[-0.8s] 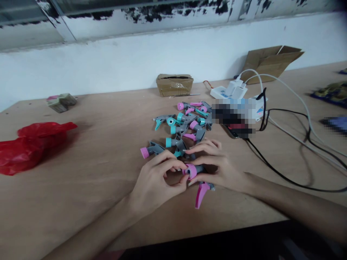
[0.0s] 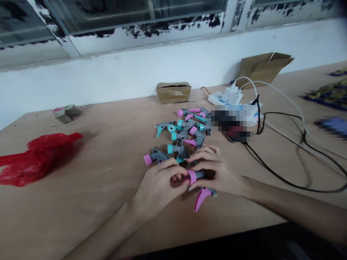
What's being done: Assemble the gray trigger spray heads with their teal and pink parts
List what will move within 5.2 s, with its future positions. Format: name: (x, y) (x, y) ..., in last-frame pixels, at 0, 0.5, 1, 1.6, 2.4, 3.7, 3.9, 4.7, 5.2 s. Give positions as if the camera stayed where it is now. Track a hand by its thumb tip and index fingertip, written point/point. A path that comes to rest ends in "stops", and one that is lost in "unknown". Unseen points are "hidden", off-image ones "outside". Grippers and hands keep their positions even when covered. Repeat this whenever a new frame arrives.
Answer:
gray and pink spray head: (202, 183) (198, 196) (179, 179) (160, 160) stops
gray and teal spray head: (165, 128) (165, 128) (165, 128) (165, 128) (166, 126) (203, 199) (201, 198) (207, 192) (208, 188)
left hand: (186, 180)/(187, 180) (187, 195)/(190, 179) (170, 172)/(170, 169) (148, 142)/(146, 140) (166, 132)/(170, 123) (196, 196)/(201, 175) (184, 198)/(193, 183) (196, 191)/(192, 180) (196, 190)/(195, 177)
right hand: (192, 190)/(192, 175) (189, 200)/(191, 185) (194, 191)/(188, 163) (192, 168)/(190, 166) (193, 165)/(192, 165) (201, 201)/(195, 182) (197, 201)/(195, 185) (196, 198)/(192, 188) (196, 199)/(195, 188)

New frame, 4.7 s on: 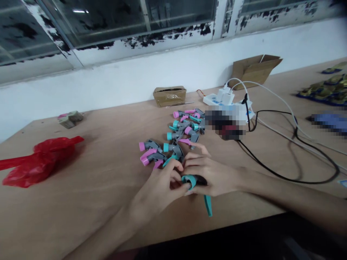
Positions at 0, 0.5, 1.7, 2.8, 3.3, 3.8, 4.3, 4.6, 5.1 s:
gray and teal spray head: (199, 186) (201, 181) (201, 176) (199, 177) (200, 183) (200, 187) (201, 187) (200, 182) (200, 183)
left hand: (189, 185)/(185, 176) (189, 185)/(188, 172) (191, 183)/(185, 172) (189, 182)/(187, 172) (189, 186)/(187, 175) (187, 189)/(185, 179) (187, 191)/(187, 179) (185, 186)/(184, 175) (184, 182)/(185, 186)
right hand: (189, 193)/(186, 183) (189, 193)/(188, 184) (193, 191)/(188, 176) (189, 191)/(188, 176) (189, 197)/(189, 181) (186, 201)/(188, 186) (188, 195)/(189, 185) (189, 186)/(191, 180) (193, 180)/(193, 178)

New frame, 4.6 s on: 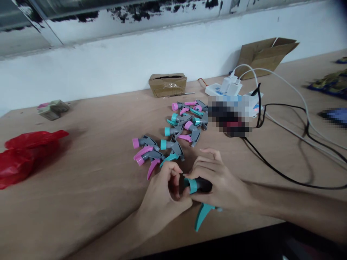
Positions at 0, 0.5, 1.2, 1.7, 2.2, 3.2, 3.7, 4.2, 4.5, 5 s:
gray and teal spray head: (202, 191) (202, 190) (201, 183) (202, 190) (199, 186) (201, 189) (201, 187) (202, 185) (202, 186) (194, 190)
left hand: (184, 191)/(183, 179) (183, 186)/(184, 191) (180, 184)/(183, 188) (173, 180)/(176, 185) (178, 181)/(181, 186) (185, 184)/(187, 179) (185, 185)/(187, 183) (187, 184)/(189, 186) (189, 185)/(189, 192) (191, 190)/(186, 173)
right hand: (189, 192)/(191, 185) (193, 184)/(194, 182) (189, 184)/(189, 176) (191, 187)/(196, 177) (189, 196)/(187, 173) (189, 198)/(188, 176) (188, 194)/(189, 177) (190, 193)/(192, 171) (189, 194)/(197, 173) (185, 186)/(187, 180)

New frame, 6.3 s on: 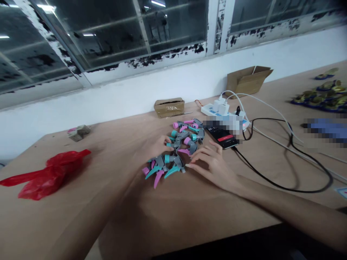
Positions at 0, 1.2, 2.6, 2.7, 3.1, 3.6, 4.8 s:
gray and teal spray head: (175, 144) (194, 180) (198, 186) (198, 185) (200, 186) (198, 181) (194, 184)
left hand: (174, 147)/(172, 146) (188, 184)/(190, 178) (191, 199)/(195, 188) (190, 198)/(194, 186) (190, 198)/(194, 186) (181, 187)/(184, 188) (181, 180)/(181, 186)
right hand: (190, 166)/(192, 165) (195, 188)/(190, 177) (194, 190)/(194, 184) (193, 189)/(194, 183) (193, 197)/(193, 182) (193, 195)/(191, 178) (195, 187)/(184, 169)

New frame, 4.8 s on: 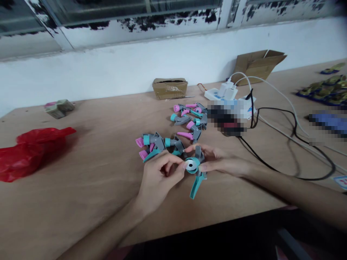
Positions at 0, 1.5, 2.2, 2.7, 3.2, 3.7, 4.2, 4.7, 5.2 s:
gray and pink spray head: (150, 155) (150, 155) (150, 155) (150, 155) (150, 155) (150, 155) (150, 155) (133, 156) (139, 152)
gray and teal spray head: (155, 143) (155, 143) (155, 143) (155, 143) (155, 143) (155, 143) (155, 143) (137, 137) (138, 136)
gray and teal spray head: (197, 168) (200, 167) (202, 171) (201, 172) (172, 147) (171, 161) (178, 171) (162, 148) (160, 142)
gray and pink spray head: (194, 131) (194, 131) (194, 131) (194, 131) (194, 131) (194, 131) (191, 132) (188, 134) (194, 154)
gray and teal spray head: (176, 145) (176, 145) (176, 145) (176, 145) (176, 145) (176, 145) (176, 145) (156, 128) (157, 126)
gray and pink spray head: (142, 142) (142, 142) (142, 142) (142, 142) (142, 142) (142, 142) (142, 142) (129, 141) (132, 141)
left hand: (184, 164)/(183, 171) (187, 172)/(189, 171) (188, 173)/(192, 173) (191, 180)/(190, 168) (165, 148)/(160, 139) (151, 148)/(150, 139) (192, 183)/(192, 175) (174, 156)/(177, 154) (182, 167)/(182, 168)
right hand: (200, 172)/(187, 153) (198, 177)/(193, 161) (198, 177)/(191, 162) (198, 177)/(189, 161) (199, 149)/(192, 149) (197, 142)/(198, 141) (184, 129)/(196, 130) (182, 132)/(192, 133) (190, 155)/(192, 148)

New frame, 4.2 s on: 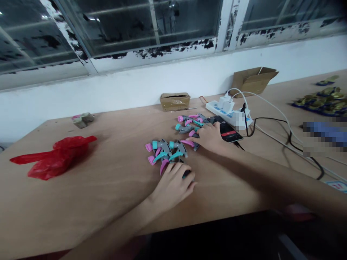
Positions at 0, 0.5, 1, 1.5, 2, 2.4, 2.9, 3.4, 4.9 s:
gray and pink spray head: (160, 161) (147, 158) (150, 156) stops
gray and teal spray head: (163, 148) (149, 143) stops
gray and teal spray head: (183, 173) (169, 153) (168, 148) stops
gray and pink spray head: (194, 139) (191, 142) (196, 158) (196, 156) (206, 136) (200, 156) (199, 173) (200, 177) (196, 167)
gray and teal spray head: (179, 149) (165, 136) (165, 135) (166, 134) (177, 139) (189, 145) stops
gray and pink spray head: (151, 147) (142, 147) stops
left hand: (195, 184)/(195, 177) (179, 161)/(182, 158) (186, 169)/(186, 170) (170, 136)/(163, 129) unknown
right hand: (188, 137)/(198, 138) (186, 139)/(195, 141) (193, 159)/(195, 153) (194, 155)/(196, 149) (205, 138)/(206, 130) (198, 156)/(200, 149) (195, 174)/(193, 166) (197, 182)/(197, 172) (196, 169)/(193, 162)

